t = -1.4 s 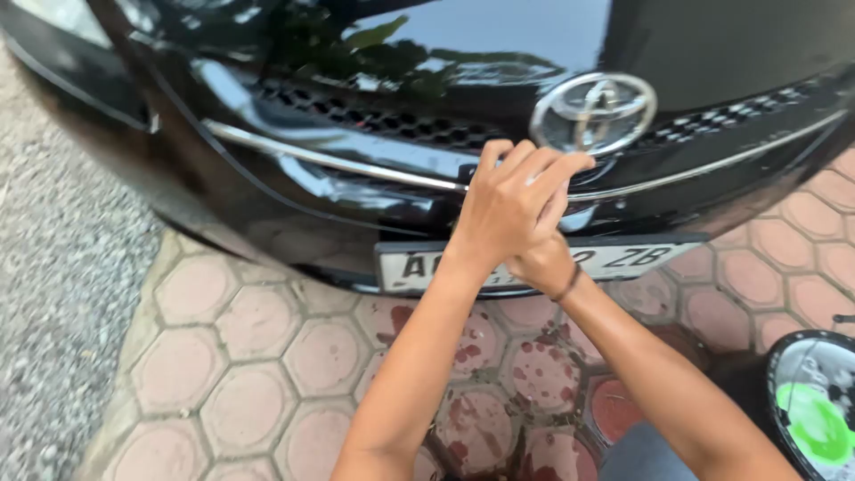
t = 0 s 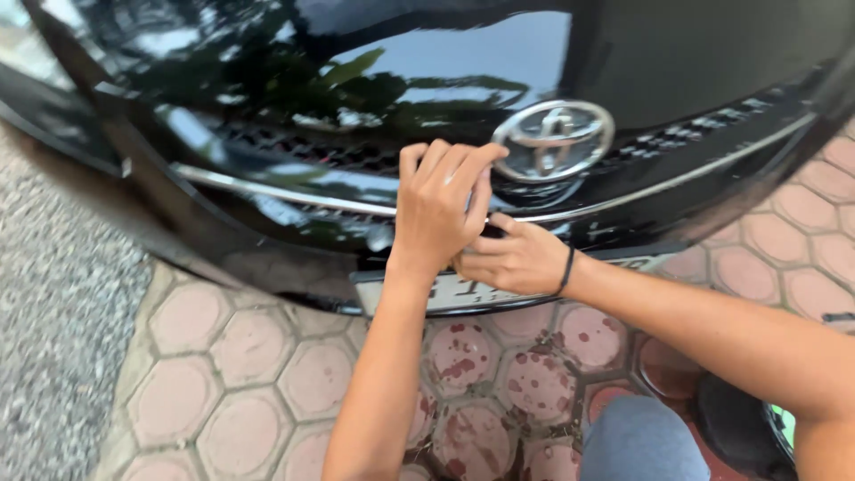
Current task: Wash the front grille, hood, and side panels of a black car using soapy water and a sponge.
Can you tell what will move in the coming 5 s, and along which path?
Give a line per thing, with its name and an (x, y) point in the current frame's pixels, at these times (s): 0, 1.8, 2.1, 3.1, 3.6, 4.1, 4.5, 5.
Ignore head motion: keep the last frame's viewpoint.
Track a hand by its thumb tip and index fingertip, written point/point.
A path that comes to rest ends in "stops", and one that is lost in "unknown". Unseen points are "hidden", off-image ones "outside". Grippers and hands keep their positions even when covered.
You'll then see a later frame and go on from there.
yellow sponge: (458, 262) hidden (781, 48) (317, 62) (248, 94) (311, 109) (381, 85) (431, 90)
left hand: (485, 171)/(499, 151) (612, 276)/(628, 262) (524, 257)/(529, 244) (291, 195)/(291, 195) (252, 165)/(252, 164) (243, 134)/(243, 122) (270, 127)/(263, 94) (331, 140)/(310, 104)

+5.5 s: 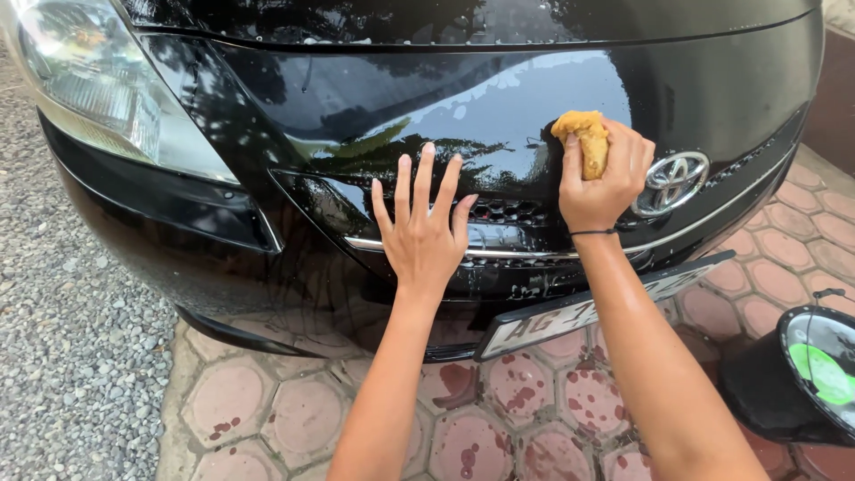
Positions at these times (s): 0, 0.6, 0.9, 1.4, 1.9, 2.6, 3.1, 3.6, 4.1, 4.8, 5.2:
yellow sponge: (584, 140) (472, 160) (467, 120) (477, 117) (225, 126) (487, 10) (170, 131) (258, 99) (354, 63) (312, 311) (433, 264)
left hand: (470, 193)/(456, 159) (436, 193)/(427, 179) (411, 195)/(405, 179) (429, 199)/(402, 158) (413, 211)/(354, 190) (418, 216)/(363, 186) (433, 218)/(378, 187) (428, 216)/(374, 183) (369, 218)/(318, 187) (245, 238)/(248, 223) (322, 267)/(324, 254)
right hand: (575, 134)/(596, 122) (478, 160)/(489, 135) (469, 132)/(468, 111) (482, 138)/(486, 118) (251, 129)/(213, 94) (487, 10)/(486, 8) (194, 137)/(167, 127) unknown

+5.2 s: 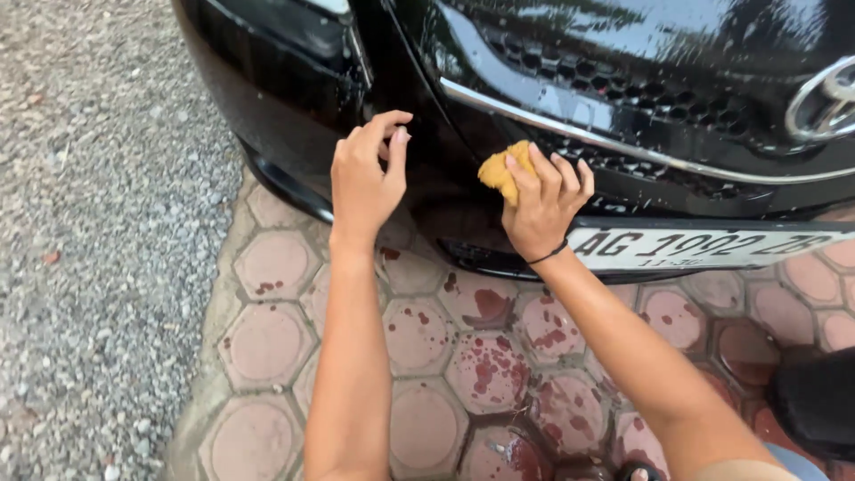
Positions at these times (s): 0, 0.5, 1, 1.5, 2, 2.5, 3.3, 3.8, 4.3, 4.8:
yellow sponge: (508, 171) (418, 212) (545, 188) (452, 228) (390, 254) (400, 259) (420, 266) (565, 351) (709, 321) outside
left hand: (402, 134)/(407, 121) (414, 142)/(418, 127) (485, 174)/(490, 165) (432, 169)/(436, 158) (402, 170)/(404, 161) (402, 158)/(397, 186) (411, 166)/(401, 199) (560, 202)/(528, 225) (714, 280)/(706, 270) (762, 314)/(757, 295)
right hand: (500, 184)/(496, 170) (402, 229)/(387, 219) (544, 192)/(581, 176) (418, 206)/(415, 179) (401, 257)/(382, 243) (420, 194)/(417, 165) (431, 268)/(406, 250) (568, 360)/(545, 337) (703, 318)/(689, 298) outside

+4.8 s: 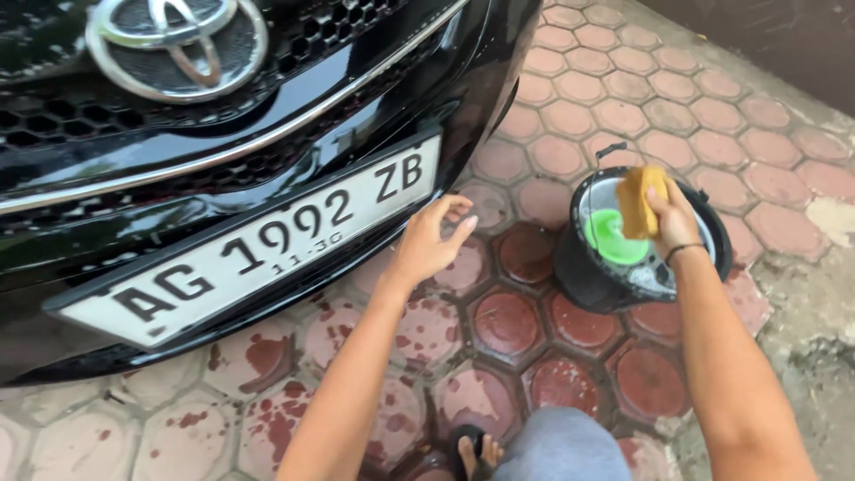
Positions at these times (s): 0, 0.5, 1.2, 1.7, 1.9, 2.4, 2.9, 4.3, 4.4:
yellow sponge: (641, 202) (615, 234) (663, 245) (604, 98) (540, 59) (438, 152) (441, 122) (475, 79) (525, 42)
left hand: (474, 222)/(467, 205) (479, 226)/(482, 216) (510, 194)/(517, 186) (535, 154)/(544, 149) (526, 119)/(532, 106) (461, 82)/(464, 69) (459, 66)/(467, 57) (472, 83)/(474, 67) (476, 93)/(479, 67)
right hand: (642, 192)/(640, 178) (613, 243)/(616, 222) (674, 218)/(664, 231) (615, 68)/(609, 71) (535, 48)/(552, 39) (433, 167)/(439, 145) (443, 129)/(450, 99) (475, 97)/(486, 67) (518, 52)/(533, 34)

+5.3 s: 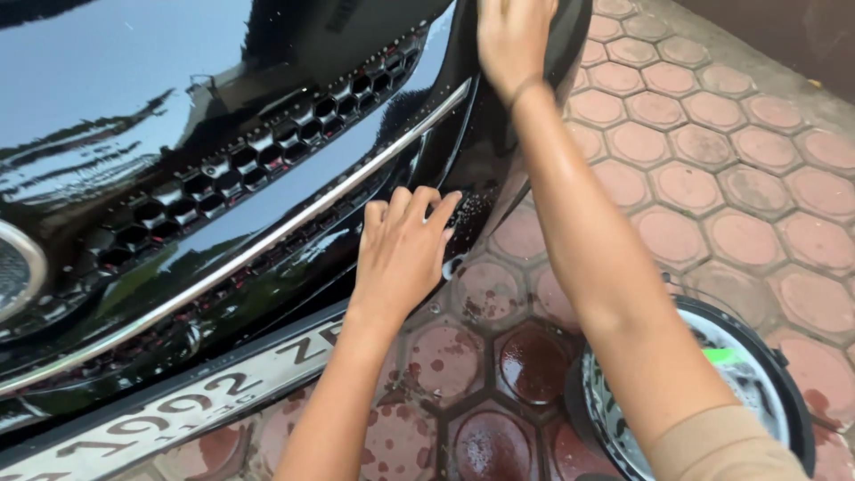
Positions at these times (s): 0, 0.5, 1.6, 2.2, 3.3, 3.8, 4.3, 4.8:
yellow sponge: (545, 124) (551, 129) (497, 193) (451, 245) (426, 275) (455, 135) (371, 167) (250, 297)
left hand: (451, 234)/(456, 195) (448, 233)/(453, 199) (434, 221)/(443, 207) (431, 212)/(442, 203) (417, 231)/(428, 223) (354, 231)/(360, 218) (309, 261)/(310, 248) (201, 290)/(199, 283)

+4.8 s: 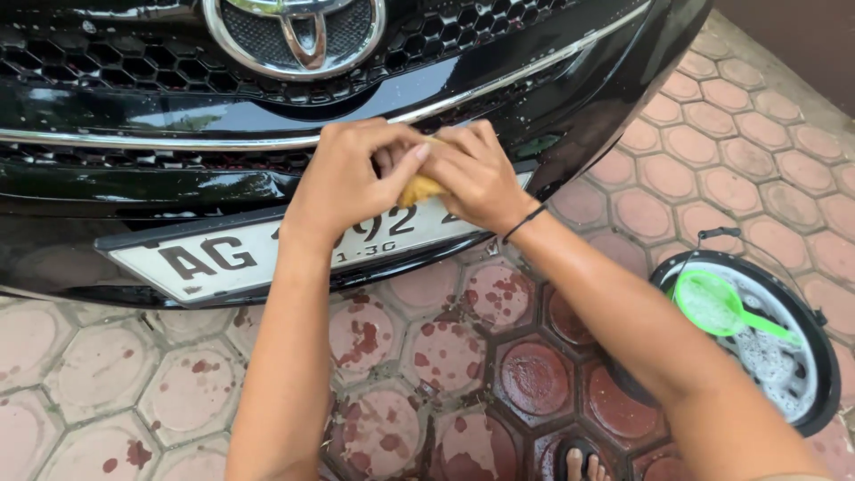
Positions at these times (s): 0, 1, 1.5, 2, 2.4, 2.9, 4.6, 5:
yellow sponge: (421, 183) (417, 76) (479, 50) (423, 74) (491, 37) (416, 62) (621, 38) (577, 13)
left hand: (422, 152)/(416, 149) (380, 125)/(383, 118) (386, 114)/(388, 104) (378, 110)/(379, 104) (402, 102)/(404, 97) (400, 104)/(398, 101) (423, 108)/(426, 106) (442, 119)/(444, 115)
right hand: (441, 172)/(427, 147) (430, 77)/(413, 52) (476, 59)/(487, 24) (449, 82)/(435, 49) (497, 61)/(512, 24) (424, 69)/(437, 33) outside/(663, 7) (576, 18)/(598, 4)

